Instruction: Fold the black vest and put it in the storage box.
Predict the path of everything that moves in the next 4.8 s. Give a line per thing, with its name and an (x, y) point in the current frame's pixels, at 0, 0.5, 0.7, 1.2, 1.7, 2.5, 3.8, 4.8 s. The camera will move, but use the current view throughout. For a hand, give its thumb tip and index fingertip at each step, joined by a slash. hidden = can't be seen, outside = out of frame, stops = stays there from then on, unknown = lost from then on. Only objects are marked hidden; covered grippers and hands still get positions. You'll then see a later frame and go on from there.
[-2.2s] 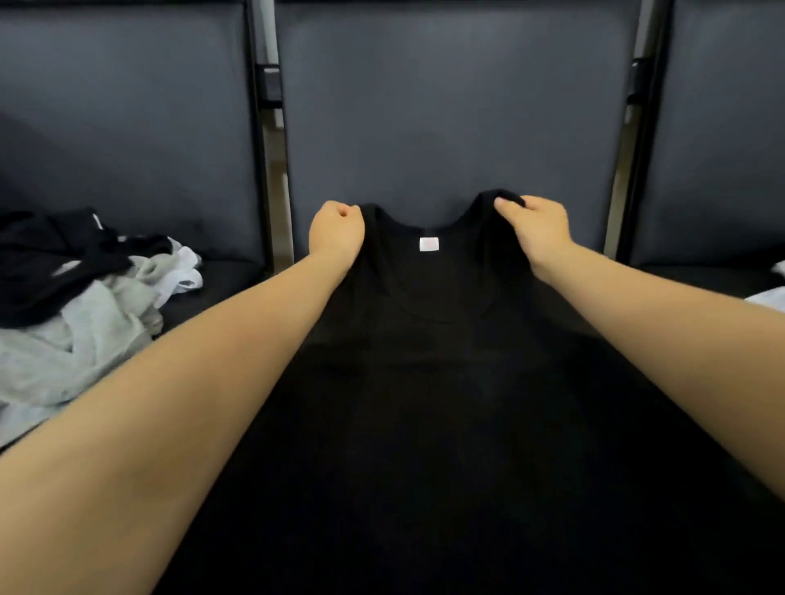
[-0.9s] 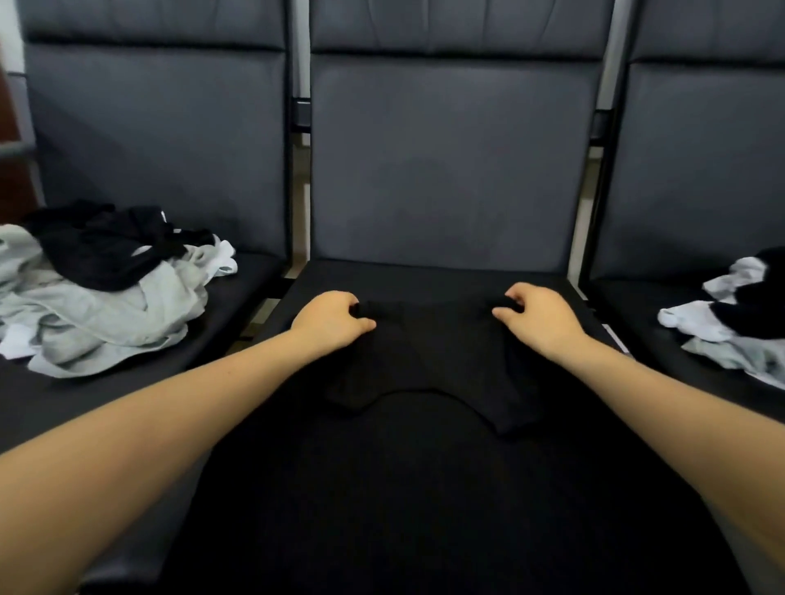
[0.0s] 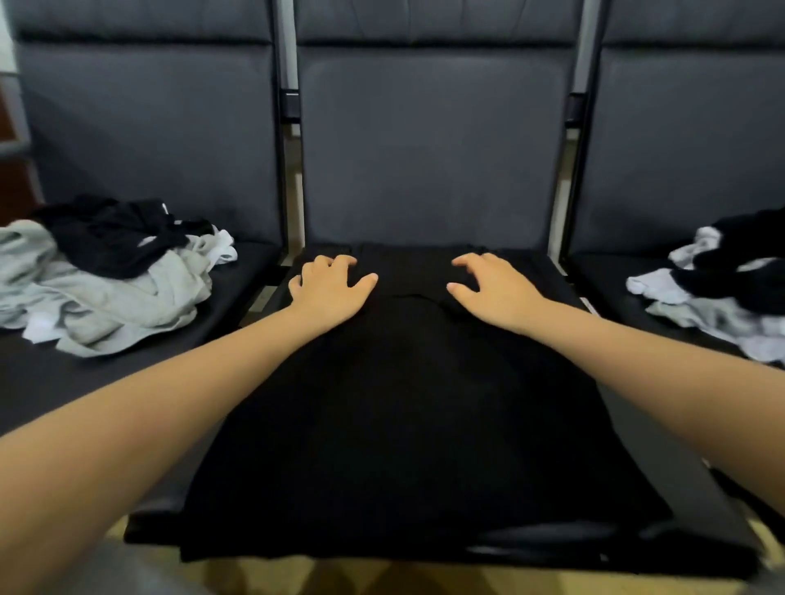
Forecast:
black vest: (417, 399) (414, 397) (411, 403) (419, 376) (418, 346) (427, 349) (441, 354) (452, 383)
left hand: (373, 271)/(352, 257) (438, 529)/(402, 487) (434, 563)/(414, 496) (363, 340)/(360, 355) (347, 328)/(348, 336) (366, 365)/(351, 368) (275, 306)/(295, 311) (287, 393)/(307, 414)
right hand: (449, 283)/(454, 260) (460, 529)/(467, 478) (459, 548)/(458, 483) (524, 366)/(505, 364) (584, 346)/(565, 356) (595, 373)/(612, 387) (658, 305)/(640, 306) (705, 359)/(682, 373)

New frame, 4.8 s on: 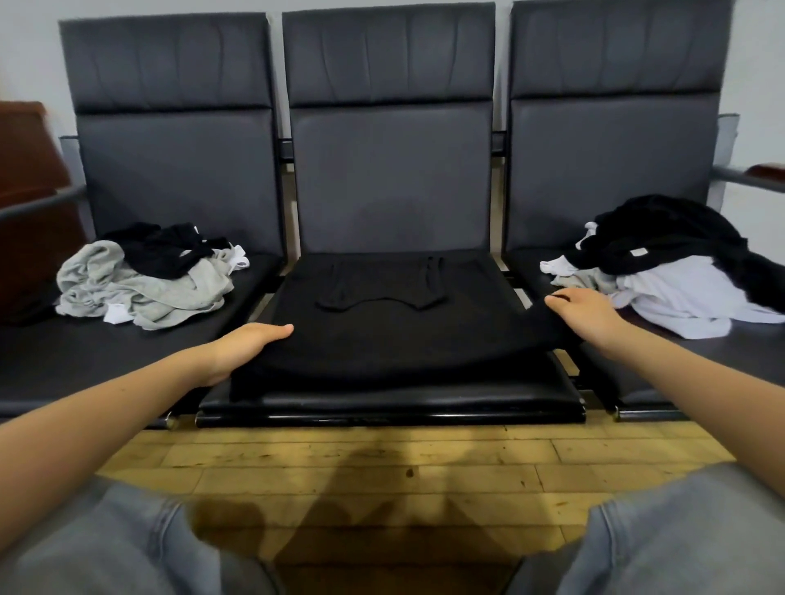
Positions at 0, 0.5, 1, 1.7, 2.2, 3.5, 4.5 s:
black vest: (399, 321) (397, 320) (395, 306) (395, 302) (391, 295) (398, 307) (379, 308)
left hand: (294, 329)/(307, 345) (279, 280)/(285, 289) (295, 253)/(298, 259) (294, 266)/(284, 257) (360, 328)/(341, 317) (353, 298)/(353, 285) (334, 301)/(336, 298)
right hand: (551, 295)/(546, 309) (534, 268)/(530, 282) (495, 236)/(492, 245) (492, 268)/(505, 266) (485, 313)/(500, 315) (482, 294)/(503, 294) (454, 261)/(451, 264)

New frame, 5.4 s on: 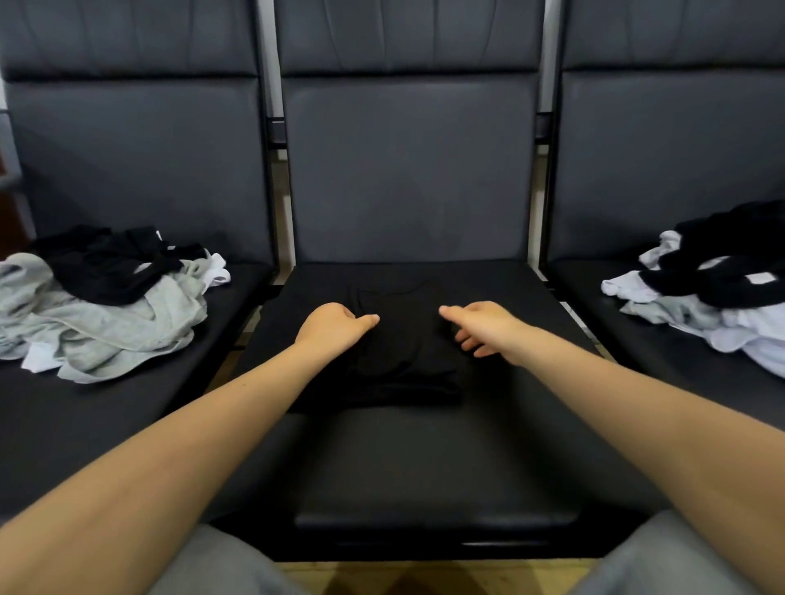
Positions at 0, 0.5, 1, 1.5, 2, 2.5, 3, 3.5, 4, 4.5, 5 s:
black vest: (386, 350) (386, 346) (385, 346) (439, 355) (394, 374) (389, 369) (402, 364) (408, 361) (409, 358) (399, 337) (323, 297)
left hand: (375, 315)/(351, 335) (340, 300)/(331, 295) (361, 325)/(361, 309) (411, 346)/(408, 323) (355, 305)/(367, 331) (335, 327)/(327, 310) (335, 317)/(337, 289) (373, 348)/(373, 325) (370, 339)/(325, 309) (362, 322)/(366, 323) (269, 280)/(293, 280)
right hand: (443, 304)/(450, 320) (424, 325)/(448, 344) (404, 331)/(437, 337) (468, 287)/(485, 278) (377, 297)/(376, 314) (403, 357)/(440, 369) (446, 344)/(426, 335) (429, 364)/(434, 339) (444, 355)/(489, 338) (444, 327)/(453, 312) (371, 266)/(372, 276)

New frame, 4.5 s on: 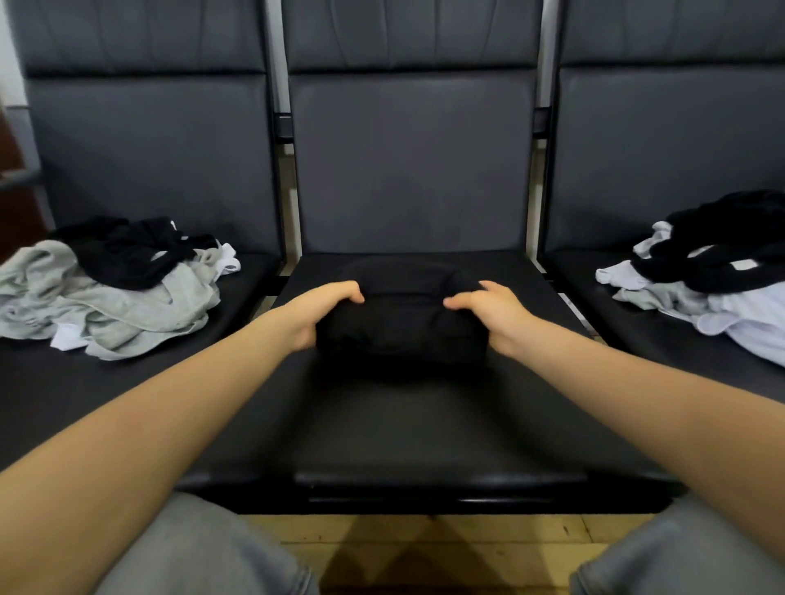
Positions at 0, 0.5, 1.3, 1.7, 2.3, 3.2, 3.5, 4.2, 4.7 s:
black vest: (400, 319) (329, 279) outside outside outside hidden hidden hidden hidden
black vest: (125, 252) (125, 252) (125, 252) (125, 252) (125, 252) (125, 252) (125, 252) (100, 267) (64, 141)
left hand: (366, 305)/(369, 306) (280, 261)/(301, 263) outside outside outside outside/(5, 322) (4, 250)/outside outside/(4, 310) outside/(1, 249)
right hand: (442, 310)/(451, 296) (374, 251)/(375, 261) outside outside outside (156, 278)/(174, 297) (112, 234)/(143, 253) (56, 243)/(82, 253) outside

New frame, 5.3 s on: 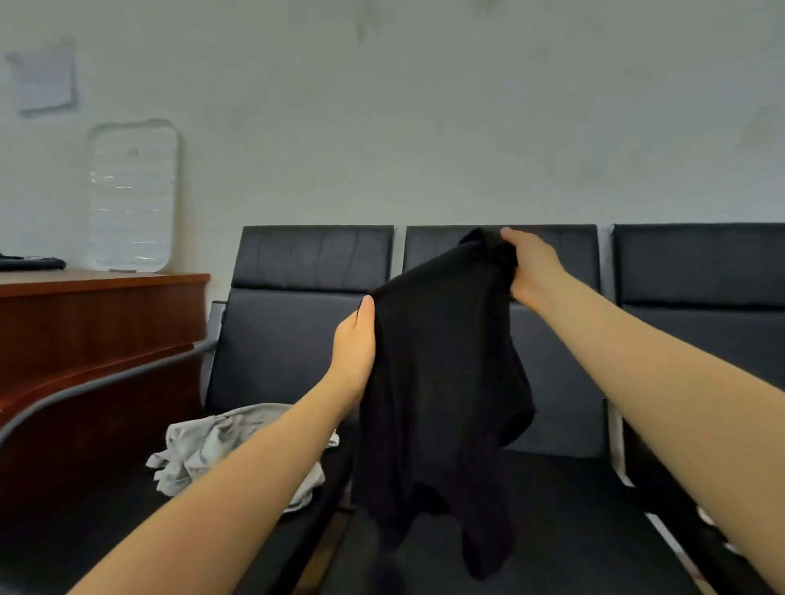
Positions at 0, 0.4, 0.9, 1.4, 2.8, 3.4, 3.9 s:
black vest: (442, 393) (554, 505) (527, 555) (533, 547) (541, 592) (546, 583) (526, 571)
left hand: (369, 298)/(394, 321) (490, 377)/(494, 395) (508, 504)/(505, 504) (500, 499)/(500, 511) (479, 520)/(477, 536) (491, 510)/(501, 517) (478, 481)/(488, 500)
right hand: (493, 234)/(488, 235) (615, 402)/(606, 407) (597, 502)/(606, 499) (585, 530)/(596, 544) outside (617, 521)/(620, 531) (589, 558)/(613, 550)

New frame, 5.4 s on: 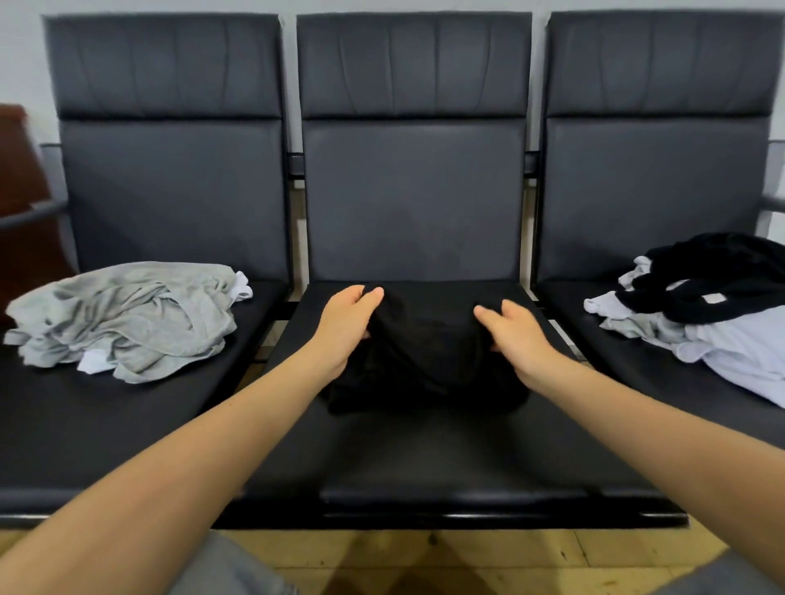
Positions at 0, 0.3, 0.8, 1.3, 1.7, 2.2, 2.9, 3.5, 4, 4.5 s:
black vest: (427, 353) (440, 291) (464, 26) (451, 141) (431, 365) (422, 386) (442, 411) (435, 421) (424, 417) (437, 419)
left hand: (381, 284)/(381, 304) (342, 159)/(347, 181) outside outside (351, 218)/(350, 217) (353, 271)/(353, 272) (343, 326)/(311, 328) (290, 319)/(280, 317) (325, 330)/(315, 311) (352, 333)/(343, 310)
right hand: (470, 303)/(480, 316) (533, 175)/(532, 200) outside outside (493, 230)/(495, 228) (452, 267)/(455, 270) (517, 319)/(541, 333) (556, 319)/(558, 330) (494, 330)/(499, 324) (523, 315)/(541, 307)

